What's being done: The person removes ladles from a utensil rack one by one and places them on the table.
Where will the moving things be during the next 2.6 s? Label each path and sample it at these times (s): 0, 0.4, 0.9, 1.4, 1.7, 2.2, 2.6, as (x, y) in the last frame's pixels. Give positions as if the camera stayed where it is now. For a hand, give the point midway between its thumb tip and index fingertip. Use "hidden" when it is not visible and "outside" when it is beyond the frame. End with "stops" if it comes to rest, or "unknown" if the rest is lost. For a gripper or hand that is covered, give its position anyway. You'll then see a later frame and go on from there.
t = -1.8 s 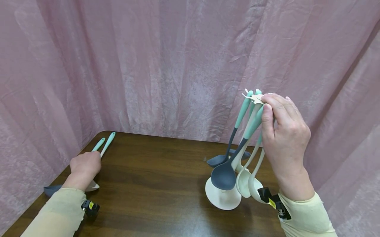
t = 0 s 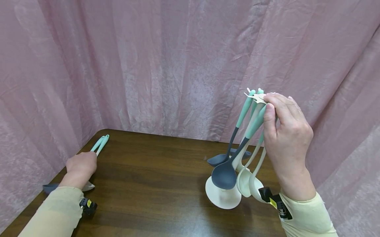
white ladle with mint handle: hidden (97, 153) (96, 153) (104, 141) stops

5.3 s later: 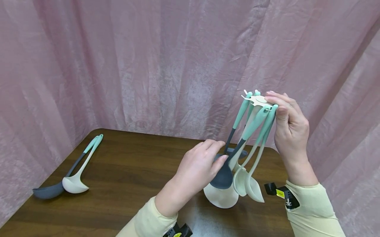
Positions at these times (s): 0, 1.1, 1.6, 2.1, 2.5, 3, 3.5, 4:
dark gray ladle with mint handle: (240, 144) (232, 143) (229, 142) (230, 143) (230, 143) (229, 142) (226, 142) (224, 142)

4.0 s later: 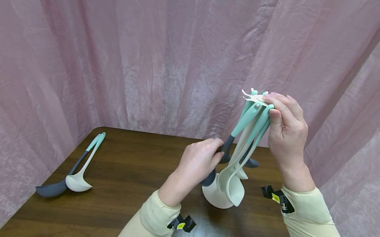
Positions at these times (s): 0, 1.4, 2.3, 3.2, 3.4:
dark gray ladle with mint handle: (228, 142) (225, 140) (223, 139) (214, 135) (206, 135)
left hand: (221, 151) (218, 150) (216, 148) (207, 146) (200, 145)
right hand: (264, 103) (263, 102) (263, 100) (255, 101) (255, 100)

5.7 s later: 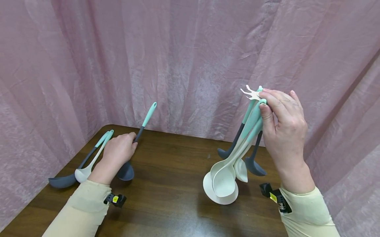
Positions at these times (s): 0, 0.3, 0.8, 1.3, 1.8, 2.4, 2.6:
dark gray ladle with mint handle: (137, 138) (131, 137) (124, 139) (119, 142) (116, 144) (113, 147) (113, 148)
left hand: (134, 142) (129, 142) (121, 145) (116, 147) (113, 150) (110, 151) (109, 153)

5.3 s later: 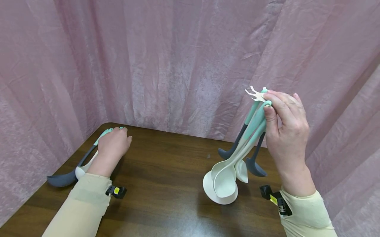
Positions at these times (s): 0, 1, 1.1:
left hand: (127, 135) (152, 129) (154, 129)

